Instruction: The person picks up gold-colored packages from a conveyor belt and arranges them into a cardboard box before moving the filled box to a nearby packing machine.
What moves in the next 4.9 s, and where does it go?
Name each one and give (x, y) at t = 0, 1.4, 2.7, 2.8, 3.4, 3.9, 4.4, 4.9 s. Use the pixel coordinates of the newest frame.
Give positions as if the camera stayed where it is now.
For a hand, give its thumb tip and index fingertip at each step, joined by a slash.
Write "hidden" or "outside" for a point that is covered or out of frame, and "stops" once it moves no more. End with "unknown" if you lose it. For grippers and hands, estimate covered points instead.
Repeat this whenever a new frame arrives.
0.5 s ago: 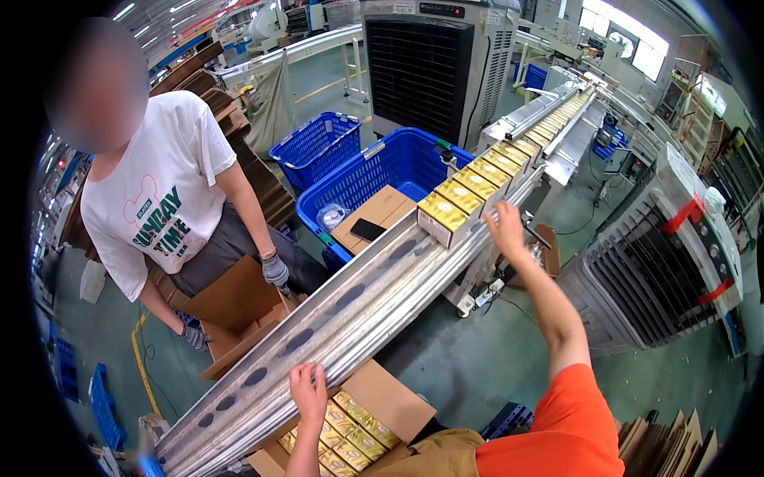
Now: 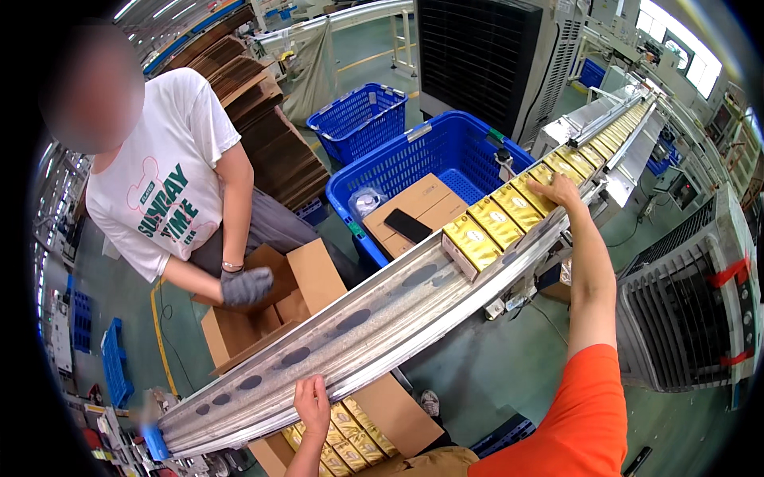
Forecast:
row of five gold packages: (501, 219) (347, 456) (354, 450) stops
row of five gold packages: (578, 162) (578, 162) (515, 207) (511, 213) (365, 315) (304, 424) (335, 421) (337, 416)
left hand: (319, 381)/(320, 380) (322, 470)/(306, 464) (312, 377)/(310, 373) (314, 377)/(313, 374) (315, 349)/(301, 335) (270, 470)/(234, 454) (311, 456)/(288, 442) outside
right hand: (529, 185)/(555, 181) (362, 448)/(347, 423) (545, 177)/(563, 171) (543, 174)/(566, 173) (397, 302)/(424, 270) (328, 459)/(342, 412) (364, 420)/(374, 399) outside/(364, 456)

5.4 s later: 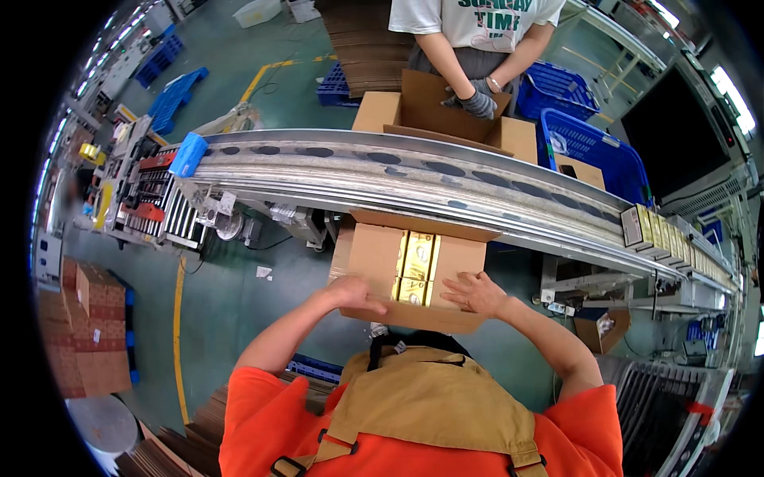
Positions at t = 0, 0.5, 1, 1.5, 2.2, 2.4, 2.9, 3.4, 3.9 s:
cardboard box: (415, 272) (417, 284) (456, 293) (370, 310) (202, 285) (197, 249) (207, 199) (189, 189) (171, 183)
left hand: (381, 314)/(367, 299) (380, 292)/(362, 280) (389, 274)/(386, 275) (283, 329)/(294, 340) (140, 309)/(153, 310) (137, 253)/(149, 254) (161, 172)/(168, 172) (157, 173)/(158, 162) (154, 193)/(150, 186)
right hand: (464, 308)/(444, 293) (487, 272)/(497, 242) (532, 282)/(539, 273) (400, 277)/(415, 269) (177, 230)/(193, 213) (179, 199)/(199, 185) (183, 182)/(198, 180) (171, 174)/(182, 175) (154, 187)/(163, 187)

